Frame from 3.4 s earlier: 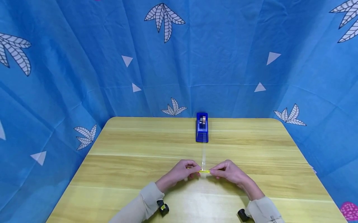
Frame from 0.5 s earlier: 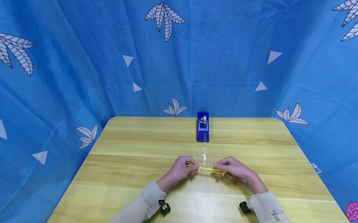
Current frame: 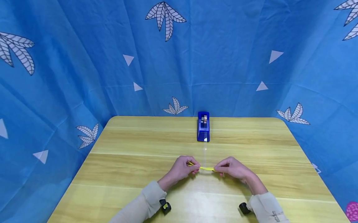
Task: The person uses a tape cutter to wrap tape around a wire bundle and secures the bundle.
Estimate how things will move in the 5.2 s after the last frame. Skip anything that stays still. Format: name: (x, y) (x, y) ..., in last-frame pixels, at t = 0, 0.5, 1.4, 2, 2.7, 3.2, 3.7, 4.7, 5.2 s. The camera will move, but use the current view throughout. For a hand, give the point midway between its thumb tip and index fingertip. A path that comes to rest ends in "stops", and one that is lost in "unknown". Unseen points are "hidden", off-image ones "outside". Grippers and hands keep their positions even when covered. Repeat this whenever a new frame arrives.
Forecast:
right hand: (215, 169) (215, 168) (214, 166) (214, 167) (215, 166) (215, 163) (213, 166) (213, 163) (214, 162)

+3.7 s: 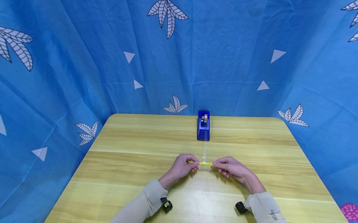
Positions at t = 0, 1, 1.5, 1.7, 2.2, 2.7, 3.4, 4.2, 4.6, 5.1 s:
right hand: (213, 165) (214, 163) (214, 161) (215, 162) (214, 162) (213, 158) (215, 161) (215, 160) (215, 155) (215, 161)

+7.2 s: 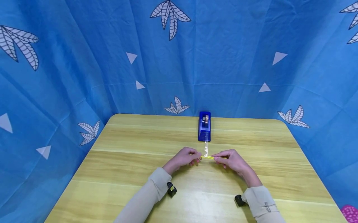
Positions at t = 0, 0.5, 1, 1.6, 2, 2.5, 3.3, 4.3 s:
right hand: (214, 158) (216, 151) (212, 156) (213, 156) (212, 156) (216, 146) (214, 155) (215, 147)

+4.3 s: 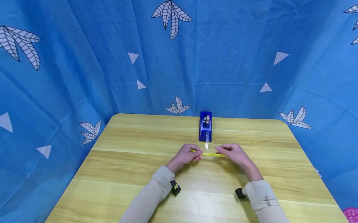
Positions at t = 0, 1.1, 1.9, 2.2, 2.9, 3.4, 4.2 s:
right hand: (216, 148) (215, 154) (217, 151) (219, 141) (214, 150) (215, 150) (216, 146)

